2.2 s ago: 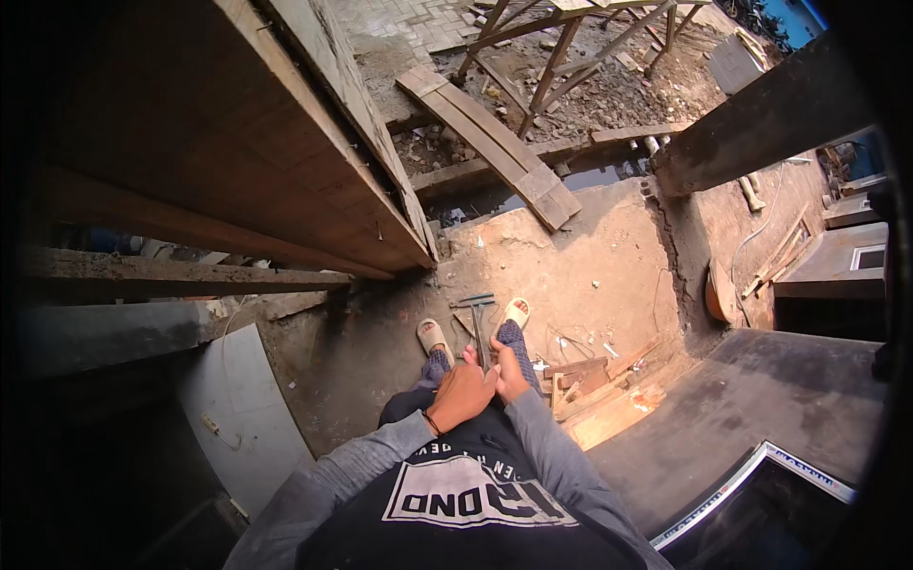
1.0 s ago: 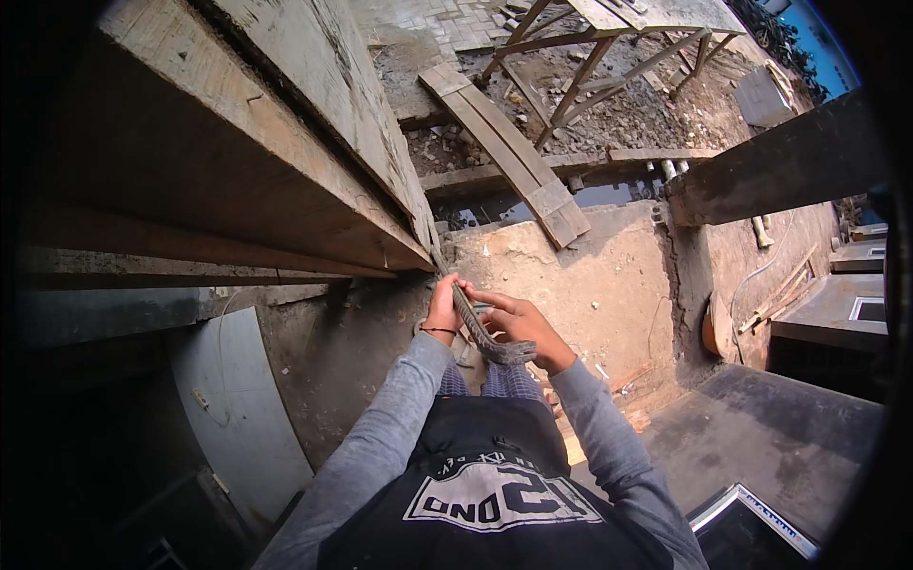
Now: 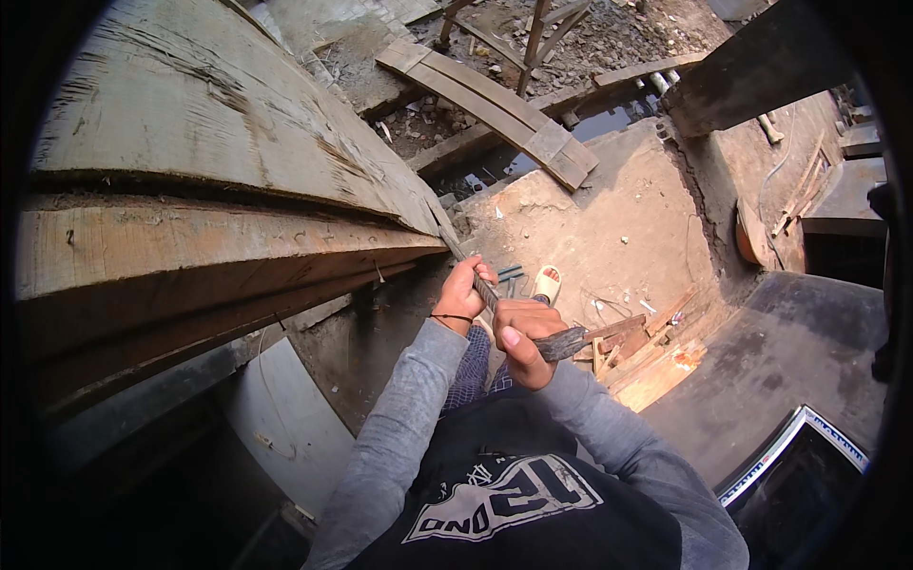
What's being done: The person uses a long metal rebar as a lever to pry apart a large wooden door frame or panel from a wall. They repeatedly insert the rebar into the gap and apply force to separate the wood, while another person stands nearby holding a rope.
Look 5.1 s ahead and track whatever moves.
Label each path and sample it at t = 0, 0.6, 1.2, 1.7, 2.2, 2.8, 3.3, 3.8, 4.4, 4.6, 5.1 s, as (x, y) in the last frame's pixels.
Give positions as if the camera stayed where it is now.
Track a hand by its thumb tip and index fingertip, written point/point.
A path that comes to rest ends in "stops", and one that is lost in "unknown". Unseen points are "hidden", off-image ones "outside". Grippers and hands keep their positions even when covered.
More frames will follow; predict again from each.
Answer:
ribbed metal rebar crowbar: (475, 279) (478, 289) (446, 284) (501, 261) (544, 224) (487, 242) (533, 204) (496, 236) (542, 227) (548, 240) (590, 245)
small rectangular plywood piece: (439, 217) (439, 217) (450, 212) (457, 211) (469, 200) (475, 206) (477, 198) (473, 202) (479, 208) (487, 213) (496, 224)
left hand: (480, 253)/(477, 260) (482, 272)/(479, 276) (455, 272)/(454, 278) (495, 247)/(493, 249) (471, 257)/(476, 267) (422, 293)/(418, 289) (436, 358)/(433, 356) (451, 368)/(449, 367) (488, 314)/(486, 311) (503, 249)/(501, 245) (475, 227)/(467, 245)
right hand: (486, 347)/(498, 356) (499, 358)/(510, 364) (426, 350)/(443, 356) (531, 280)/(531, 294) (623, 216)/(610, 237) (470, 268)/(475, 284) (596, 185)/(590, 203) (494, 248)/(495, 266) (572, 229)/(567, 245) (570, 249)/(563, 264) (624, 258)/(618, 275)

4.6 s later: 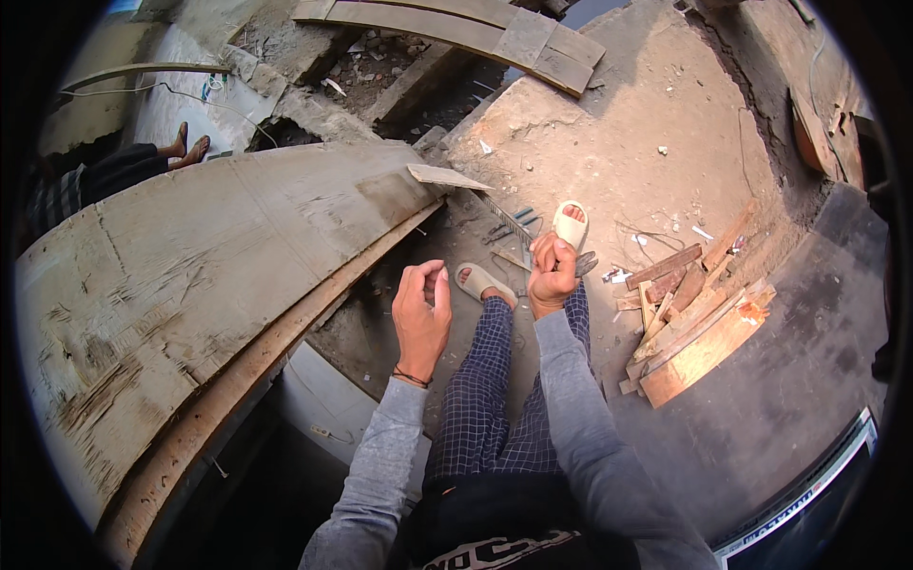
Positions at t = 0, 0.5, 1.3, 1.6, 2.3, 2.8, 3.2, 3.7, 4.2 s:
ribbed metal rebar crowbar: (521, 232) (598, 223) (585, 222) (592, 228) (636, 262) (621, 270) (626, 270) (583, 270) (549, 292)
small rectangular plywood piece: (447, 177) (466, 185) (459, 191) (474, 156) (633, 171) (754, 269) (732, 243) stops
left hand: (442, 276)/(439, 267) (433, 203)/(433, 226) (489, 207)/(483, 219) (525, 149)/(508, 156) (656, 184)/(639, 196) (746, 299)/(726, 301) (606, 234)/(605, 218) (578, 307)/(575, 271) (455, 385)/(446, 372)
right hand: (562, 243)/(554, 269) (660, 244)/(651, 273) (688, 263)/(676, 289) (681, 269)/(670, 296) (640, 288)/(627, 309) (627, 296)/(613, 300) (636, 282)/(622, 292) (591, 292)/(585, 301) (538, 326)/(543, 334)

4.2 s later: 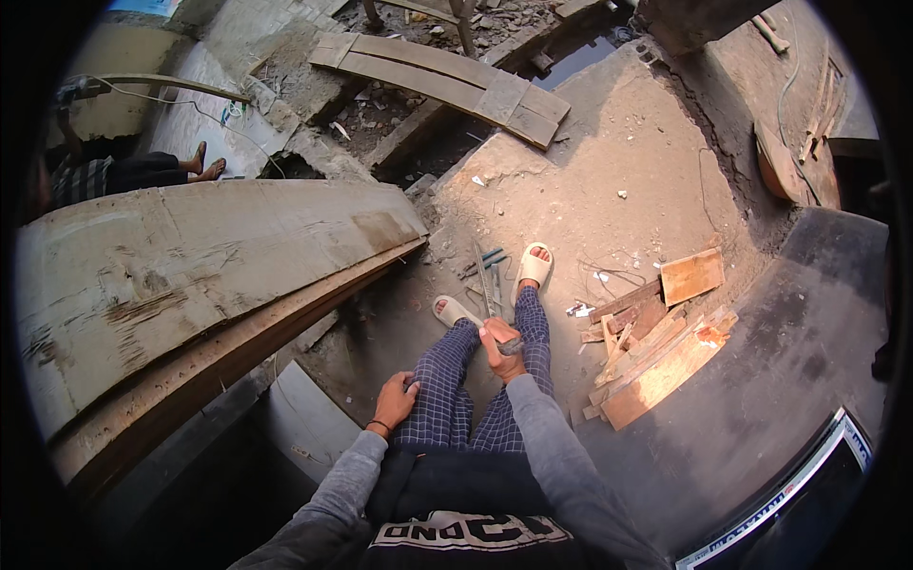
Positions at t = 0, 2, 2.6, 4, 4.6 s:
ribbed metal rebar crowbar: (492, 302) outside (336, 562) (379, 523) (408, 540)
left hand: (419, 383)/(412, 374) (360, 496)/(328, 493) (349, 502)/(321, 500) (390, 447)/(363, 439) (415, 443)/(386, 435)

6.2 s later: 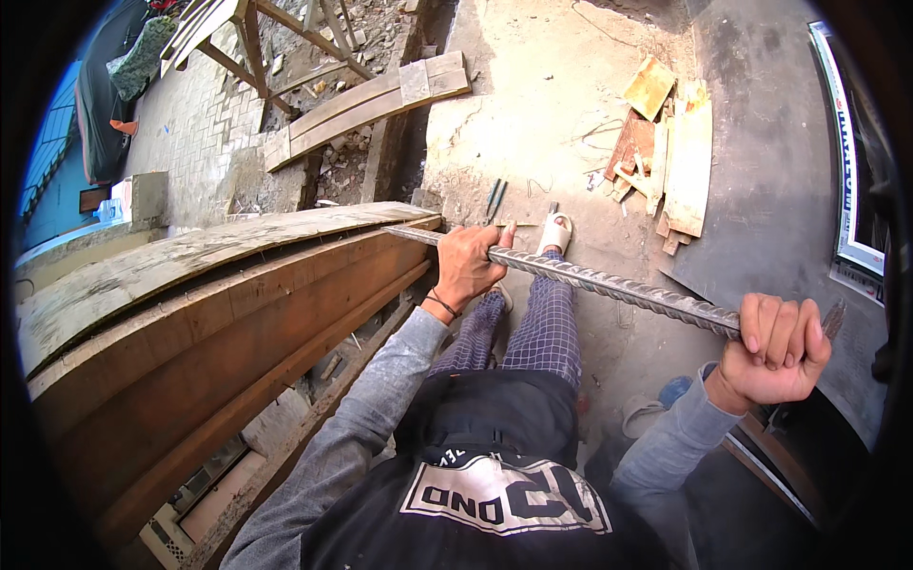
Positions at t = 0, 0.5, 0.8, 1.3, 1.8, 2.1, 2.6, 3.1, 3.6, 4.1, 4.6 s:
ribbed metal rebar crowbar: (556, 271) (481, 280) (470, 292) (470, 297) (452, 317) (477, 290) (527, 242) (486, 246) (458, 281) (494, 255) (483, 235)
left hand: (513, 234)/(486, 255) (458, 247)/(436, 255) (456, 259)/(434, 263) (456, 263)/(436, 267) (451, 275)/(434, 279) (465, 259)/(447, 265) (506, 229)/(487, 236) (471, 238)/(457, 241) (460, 260)/(447, 264) (486, 240)/(473, 248) (476, 234)/(461, 234)
right hand: (816, 324)/(792, 360) (587, 325)/(583, 348) (572, 366)/(564, 381) (568, 377)/(562, 389) (531, 425)/(527, 430) (595, 359)/(585, 377) (643, 262)/(640, 285) (567, 269)/(566, 288) (515, 358)/(513, 369) (581, 308)/(581, 326) (530, 238)/(533, 255)

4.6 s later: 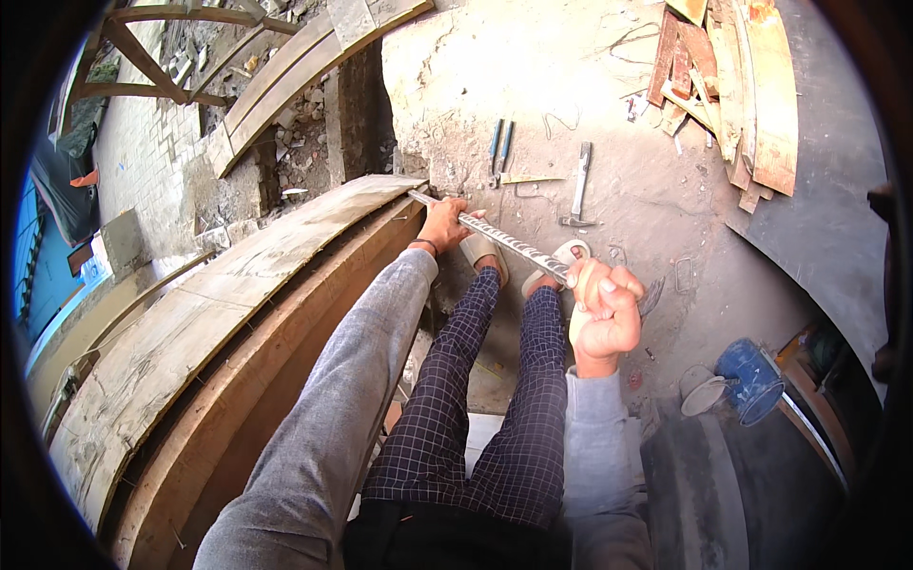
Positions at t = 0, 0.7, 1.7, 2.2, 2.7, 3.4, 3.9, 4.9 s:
ribbed metal rebar crowbar: (499, 238) (507, 276) (577, 331) (479, 294) (347, 158) (181, 93) (313, 159) (341, 127)
left hand: (484, 219)/(461, 221) (508, 262)/(489, 261) (580, 258)/(539, 275) (532, 249)/(498, 278) (473, 109)/(468, 165) (265, 36)/(298, 59) (317, 133)/(343, 142) (335, 124)/(358, 124)
right hand: (611, 280)/(615, 309) (606, 367)/(600, 384) outside/(730, 565) (458, 494)/(572, 544) unknown

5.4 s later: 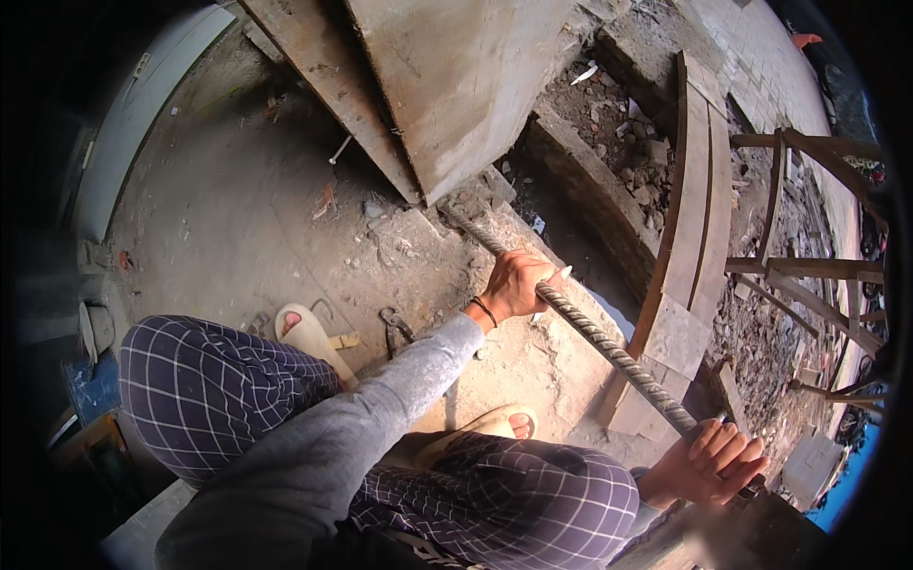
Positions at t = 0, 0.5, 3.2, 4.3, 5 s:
ribbed metal rebar crowbar: (582, 325) (601, 243) (632, 238) (607, 256) (658, 307)
left hand: (564, 276)/(539, 283) (606, 222)/(565, 244) (641, 214)/(594, 238) (520, 223)/(503, 226) (654, 275)/(610, 298)

